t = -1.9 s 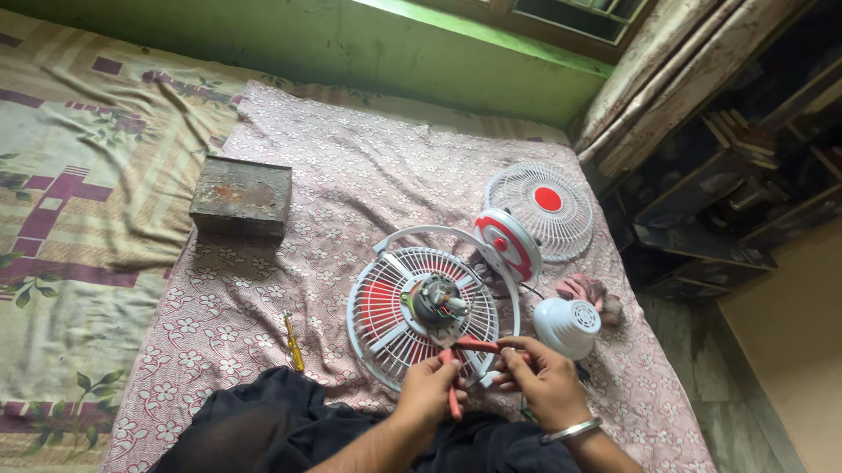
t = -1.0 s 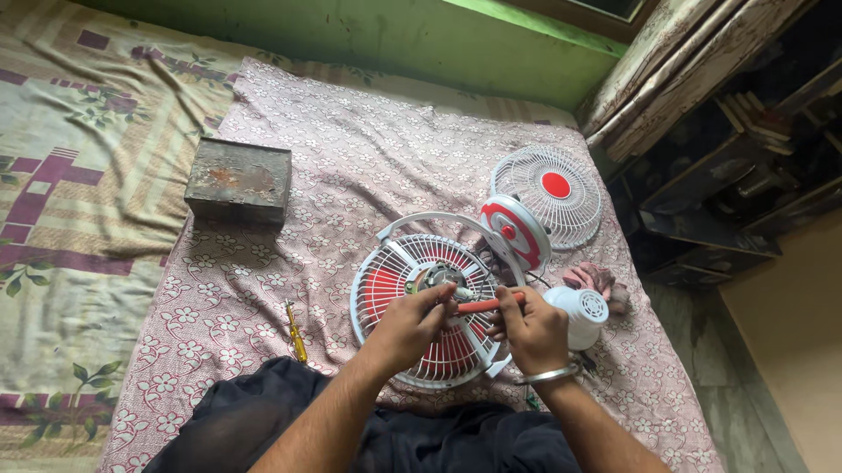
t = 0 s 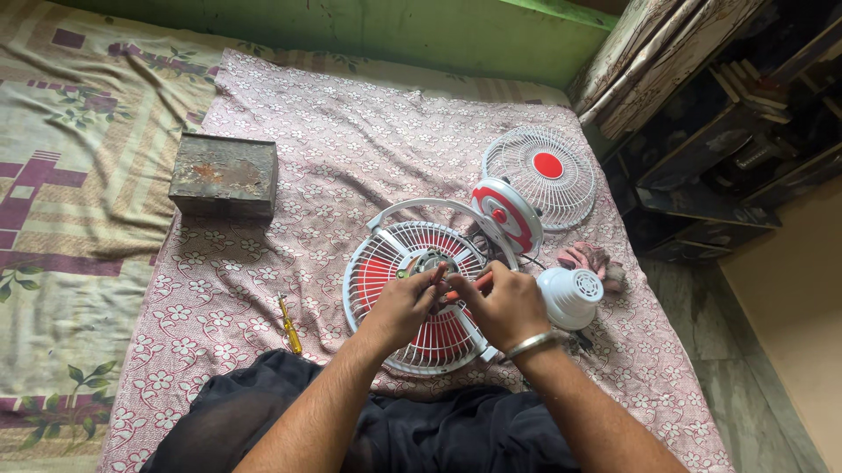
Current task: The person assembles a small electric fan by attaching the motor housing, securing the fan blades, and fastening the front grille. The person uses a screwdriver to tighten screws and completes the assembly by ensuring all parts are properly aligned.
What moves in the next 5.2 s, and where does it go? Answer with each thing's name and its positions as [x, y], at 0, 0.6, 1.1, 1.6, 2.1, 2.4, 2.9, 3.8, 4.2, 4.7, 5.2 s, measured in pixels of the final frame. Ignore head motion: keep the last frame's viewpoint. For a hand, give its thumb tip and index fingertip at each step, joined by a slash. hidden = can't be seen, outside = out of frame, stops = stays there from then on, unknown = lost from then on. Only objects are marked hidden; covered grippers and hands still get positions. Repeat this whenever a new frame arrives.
red-handled pliers: [458, 293] [447, 290] hidden hidden hidden [458, 258] [457, 277] [454, 285] [455, 288] [455, 290] [469, 269]
left hand: [440, 287]/[446, 275] [449, 320]/[433, 248] [463, 291]/[445, 274] [457, 310]/[460, 240] [473, 321]/[482, 269] [481, 298]/[452, 240] [473, 323]/[475, 248] [471, 315]/[470, 260] [479, 284]/[463, 254] [463, 319]/[461, 245] [471, 299]/[452, 252]
right hand: [447, 278]/[483, 290] [441, 313]/[468, 283] [418, 261]/[439, 218] [426, 271]/[431, 282] [420, 276]/[441, 281] [437, 241]/[457, 221] [464, 240]/[447, 260] [459, 236]/[436, 262] [437, 269]/[468, 231] [439, 247]/[429, 263] [451, 263]/[464, 234]

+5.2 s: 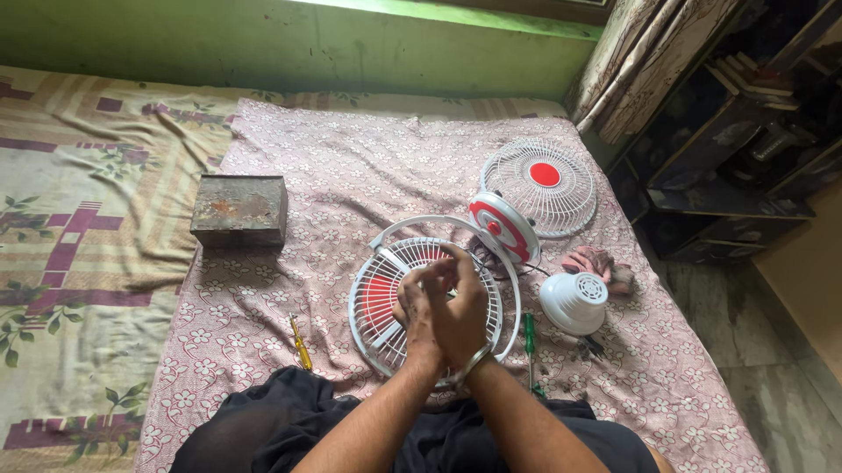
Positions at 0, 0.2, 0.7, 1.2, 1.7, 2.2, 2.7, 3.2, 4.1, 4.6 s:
red-handled pliers: [447, 281] [441, 299] [442, 305] hidden hidden hidden hidden hidden hidden hidden
left hand: [463, 312]/[440, 268] [466, 322]/[431, 273] [460, 323]/[449, 281] [446, 329]/[448, 279] [463, 316]/[424, 281] [454, 327]/[447, 290] [459, 330]/[440, 283] [454, 329]/[435, 291] [446, 350]/[475, 309] [476, 325]/[435, 268]
right hand: [426, 276]/[444, 249] [433, 257]/[429, 248] [456, 248]/[456, 246] [424, 302]/[447, 277] [418, 281]/[427, 279] [422, 285]/[451, 281] [411, 318]/[431, 278] [429, 272]/[456, 285] [449, 336]/[417, 338] [447, 324]/[438, 272]

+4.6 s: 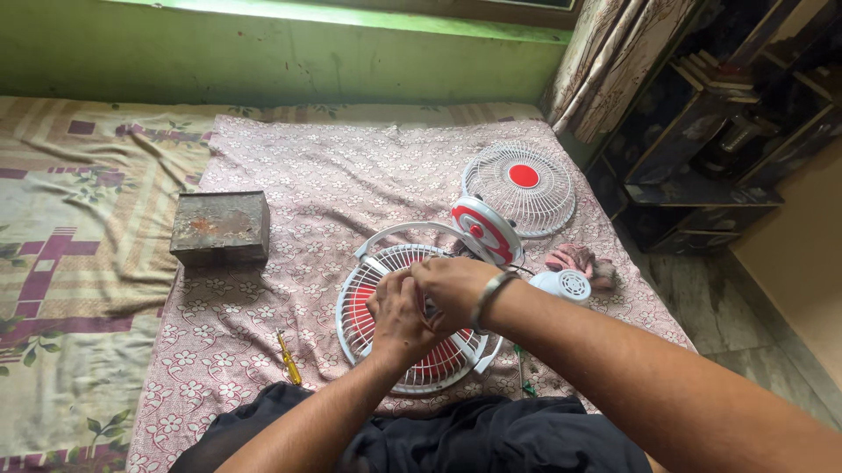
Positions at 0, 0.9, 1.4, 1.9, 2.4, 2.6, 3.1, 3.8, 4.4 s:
red-handled pliers: hidden hidden hidden hidden hidden hidden [430, 298] [408, 266] [391, 269]
left hand: [460, 325]/[417, 271] [461, 321]/[425, 274] [439, 340]/[431, 306] [458, 323]/[428, 277] [434, 336]/[428, 282] [446, 353]/[449, 307] [433, 307]/[435, 282] [364, 252]/[357, 231] [379, 263]/[382, 239]
right hand: [430, 327]/[419, 275] [451, 324]/[427, 284] [429, 319]/[413, 321] [423, 325]/[423, 276] [419, 313]/[411, 304] [431, 322]/[420, 313] [430, 283]/[435, 273] [392, 269]/[403, 261] [383, 274]/[390, 268]

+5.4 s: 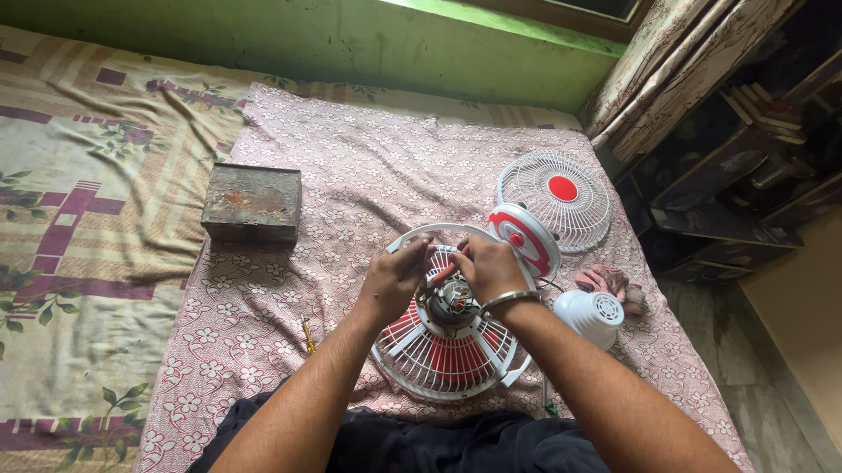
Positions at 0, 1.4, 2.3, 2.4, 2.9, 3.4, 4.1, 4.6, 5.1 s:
red-handled pliers: [443, 273] hidden hidden hidden hidden hidden [398, 255] [521, 246] [657, 375]
left hand: [425, 264]/[430, 248] [438, 274]/[445, 248] [443, 287]/[432, 257] [443, 284]/[438, 265] [425, 270]/[425, 267] [437, 291]/[425, 260] [423, 262]/[432, 270] [442, 279]/[424, 241] [397, 296]/[361, 283]
right hand: [454, 255]/[462, 254] [395, 262]/[424, 236] [386, 239]/[446, 240] [381, 241]/[444, 246] [409, 247]/[439, 263] [395, 253]/[394, 236] [387, 273]/[426, 256] [536, 222]/[529, 248] [696, 373]/[679, 388]

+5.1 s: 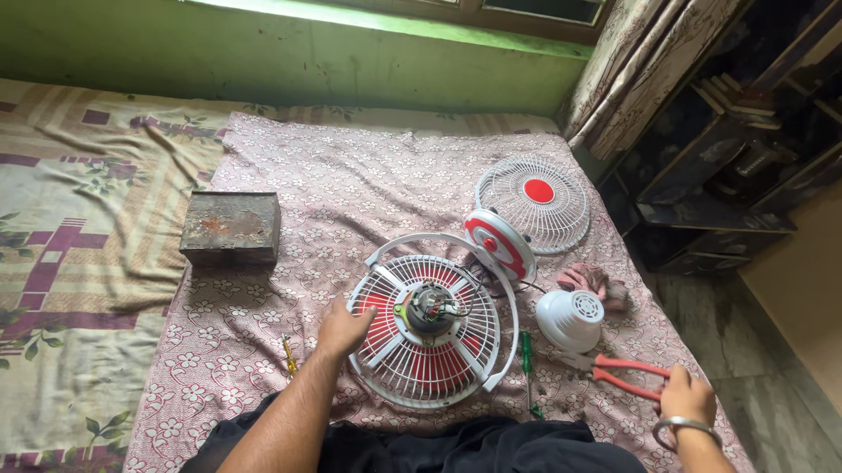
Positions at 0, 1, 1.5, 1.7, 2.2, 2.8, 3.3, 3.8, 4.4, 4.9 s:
red-handled pliers: [613, 372] [595, 390] stops
white plastic motor cover: [570, 318] [560, 310] [549, 289] [479, 298] [424, 301] [420, 308] [422, 311] [421, 308] [429, 306] [432, 305]
left hand: [373, 309]/[337, 299] [391, 309]/[344, 279] [383, 283]/[357, 266] [381, 287]/[360, 268] [390, 291]/[381, 285] [382, 303]/[375, 291] [370, 305]/[362, 291] [425, 352]/[396, 283] [443, 350]/[406, 283] [444, 353]/[410, 285]
right hand: [676, 366]/[662, 382] [552, 309]/[575, 283] [568, 301]/[591, 272] [491, 310]/[514, 270] [416, 316]/[446, 267] [418, 323]/[443, 272] [431, 325]/[436, 280] [425, 328]/[430, 277] [427, 331]/[429, 285] [412, 335]/[438, 282]

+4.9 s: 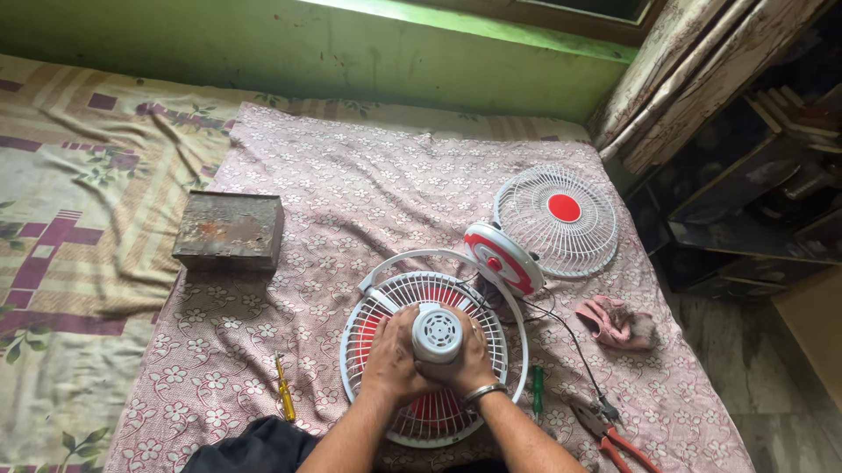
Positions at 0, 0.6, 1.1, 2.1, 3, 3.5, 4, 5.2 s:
white plastic motor cover: [437, 334] [438, 331] [439, 332] [442, 323] [444, 319] [444, 325] [445, 326] [449, 318]
left hand: [448, 384]/[414, 307] [443, 381]/[412, 302] [446, 383]/[416, 301] [465, 361]/[423, 296] [465, 343]/[434, 293] [459, 339]/[438, 295] [452, 343]/[439, 297] [467, 342]/[440, 289]
right hand: [414, 361]/[445, 305] [411, 358]/[455, 307] [422, 354]/[454, 307] [454, 347]/[466, 303] [443, 355]/[467, 301] [439, 345]/[460, 304] [438, 343]/[459, 306] [470, 352]/[486, 304]

